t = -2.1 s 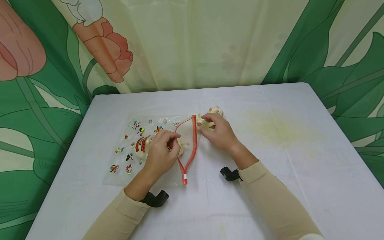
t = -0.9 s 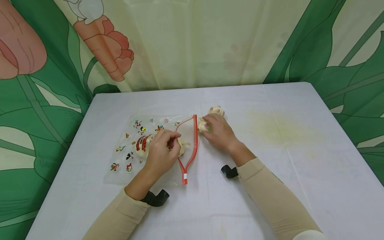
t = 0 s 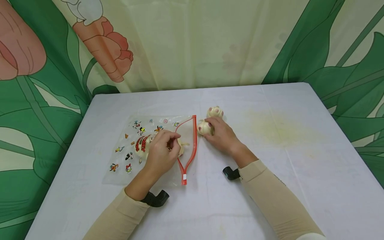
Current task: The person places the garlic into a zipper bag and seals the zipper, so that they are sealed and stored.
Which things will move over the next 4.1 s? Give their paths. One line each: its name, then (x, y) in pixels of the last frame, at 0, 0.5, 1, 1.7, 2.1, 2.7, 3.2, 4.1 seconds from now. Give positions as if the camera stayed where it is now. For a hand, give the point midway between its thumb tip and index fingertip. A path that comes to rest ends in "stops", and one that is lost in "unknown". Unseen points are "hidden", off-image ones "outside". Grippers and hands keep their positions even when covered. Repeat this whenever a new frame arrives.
garlic bulb with purple marks: (205, 128) (205, 128) (207, 129) (200, 133) (192, 138) (186, 141) (184, 143) (181, 145)
right hand: (207, 128) (208, 128) (210, 129) (203, 135) (196, 140) (189, 143) (188, 144) (184, 148)

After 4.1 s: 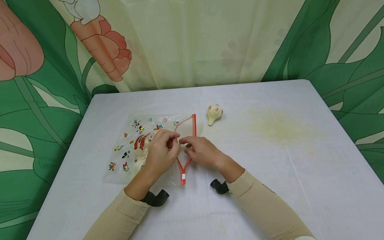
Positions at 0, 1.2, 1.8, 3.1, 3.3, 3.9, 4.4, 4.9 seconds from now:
garlic bulb with purple marks: (214, 112) (214, 112) (215, 112) (213, 113) (213, 113) (217, 117) (212, 124) (200, 130)
right hand: (184, 146) (207, 126) (218, 112) (214, 112) (214, 112) (218, 116) (212, 124) (200, 131)

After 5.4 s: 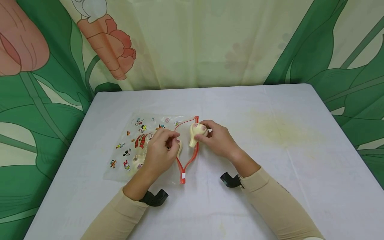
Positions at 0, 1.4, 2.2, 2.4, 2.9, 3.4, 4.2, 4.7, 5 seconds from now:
garlic bulb with purple marks: (199, 132) (187, 142) (185, 142) (184, 142) (176, 142) hidden hidden hidden hidden
right hand: (199, 131) (192, 141) (188, 141) (188, 141) (184, 142) (183, 143) (193, 144) (194, 148) (195, 150)

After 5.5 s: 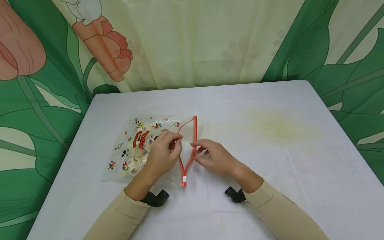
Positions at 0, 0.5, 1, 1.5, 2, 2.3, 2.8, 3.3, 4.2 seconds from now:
left hand: (182, 140) (182, 140) (183, 141) (182, 141) (178, 160) (183, 184) (183, 187) (184, 186) (181, 182)
right hand: (195, 152) (192, 168) (189, 178) (186, 178) (186, 176) (186, 176) (186, 176) (186, 176) (188, 165)

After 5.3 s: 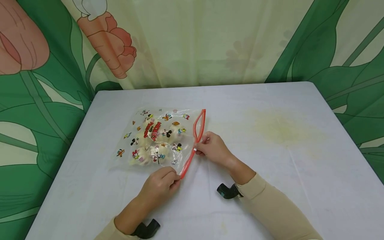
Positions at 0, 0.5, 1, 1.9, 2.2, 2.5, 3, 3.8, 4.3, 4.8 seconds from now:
clear cartoon-printed zipper bag with red zip: (161, 139) (167, 134) (170, 133) stops
left hand: (181, 180) (175, 175) (172, 176) (163, 176) (164, 177) (165, 179) (168, 182) (168, 181) (172, 180) (163, 160)
right hand: (200, 145) (205, 141) (211, 135) (219, 131) (220, 130) (223, 127) (228, 120) (230, 116) (232, 114) (234, 114)

